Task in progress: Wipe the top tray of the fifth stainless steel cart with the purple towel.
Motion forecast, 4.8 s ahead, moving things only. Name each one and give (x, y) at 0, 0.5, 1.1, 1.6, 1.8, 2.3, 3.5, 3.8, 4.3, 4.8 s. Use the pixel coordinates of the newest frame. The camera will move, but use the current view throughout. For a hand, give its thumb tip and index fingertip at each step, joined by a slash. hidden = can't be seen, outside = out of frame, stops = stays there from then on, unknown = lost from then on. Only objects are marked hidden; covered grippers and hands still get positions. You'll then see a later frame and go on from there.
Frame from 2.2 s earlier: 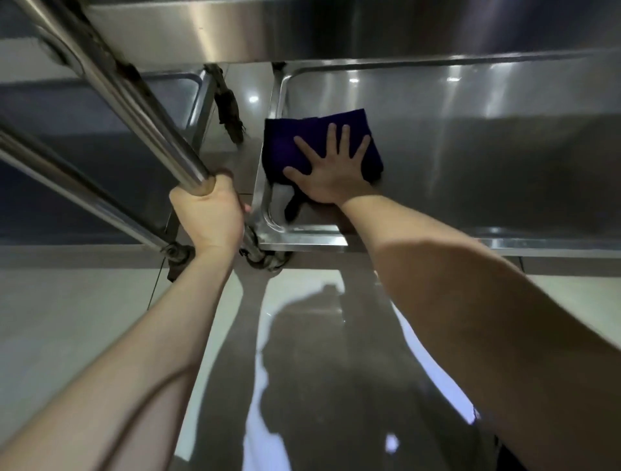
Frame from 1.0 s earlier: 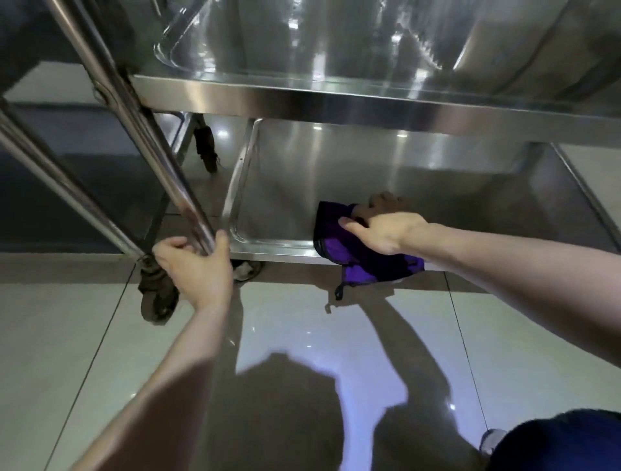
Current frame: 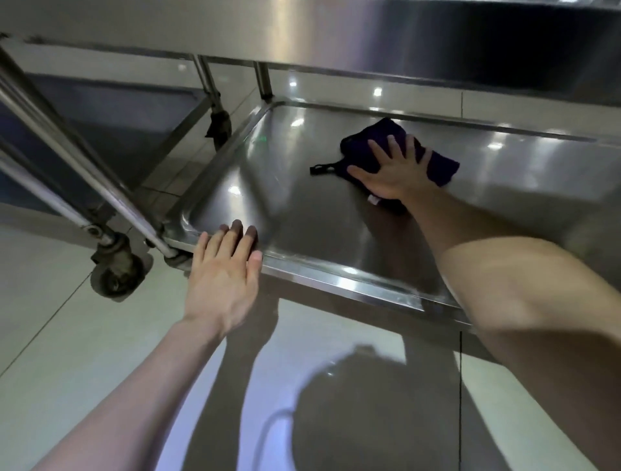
purple towel with black trim: (393, 161) (292, 175) (359, 216) (509, 215) (512, 215) (458, 245) outside outside (584, 217) outside
left hand: (255, 251)/(249, 230) (256, 250)/(249, 229) (261, 254)/(255, 233) (285, 254)/(260, 249) (394, 263)/(365, 229) (390, 264)/(376, 234) (422, 258)/(393, 249) (453, 271)/(435, 243) (456, 262)/(439, 234) (457, 268)/(440, 240)
right hand: (351, 167)/(372, 144) (268, 187)/(269, 164) (329, 234)/(331, 202) (474, 221)/(490, 193) (464, 222)/(487, 193) (448, 268)/(429, 232) (588, 328)/(583, 283) outside (543, 230)/(547, 199) outside

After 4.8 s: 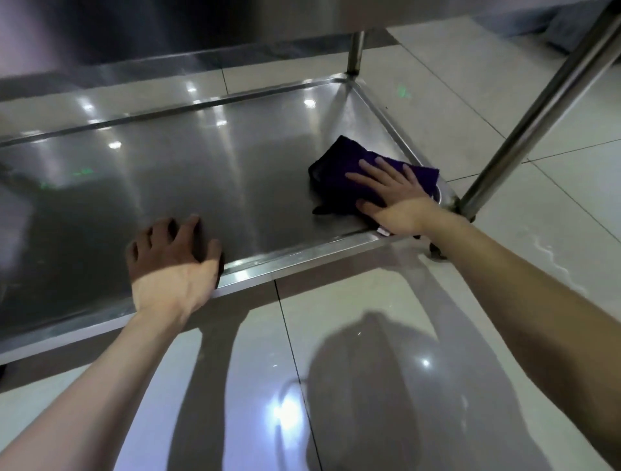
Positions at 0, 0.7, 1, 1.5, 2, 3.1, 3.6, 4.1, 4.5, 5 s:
purple towel with black trim: (371, 180) (314, 177) (277, 228) (196, 257) (84, 195) outside outside outside outside hidden
left hand: (211, 241)/(195, 223) (213, 238)/(195, 218) (197, 229)/(193, 224) (21, 346)/outside (17, 375)/outside outside outside outside unknown
right hand: (358, 202)/(350, 174) (303, 202)/(292, 175) (255, 268)/(242, 234) (169, 302)/(159, 261) (42, 230)/(47, 193) outside outside outside unknown

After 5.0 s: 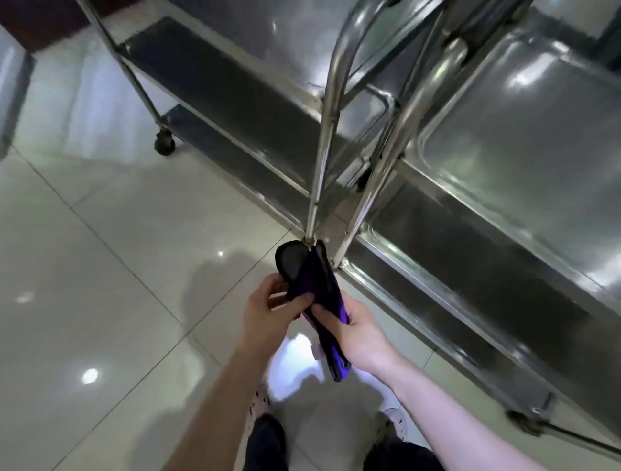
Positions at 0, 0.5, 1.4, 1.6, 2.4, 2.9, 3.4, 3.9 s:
purple towel with black trim: (317, 296) (233, 190) (271, 4) outside outside outside outside outside
left hand: (307, 299)/(298, 285) (125, 155)/(105, 142) (144, 55)/(126, 24) outside outside outside outside outside
right hand: (313, 303)/(310, 302) (307, 144)/(340, 147) outside outside outside outside outside outside

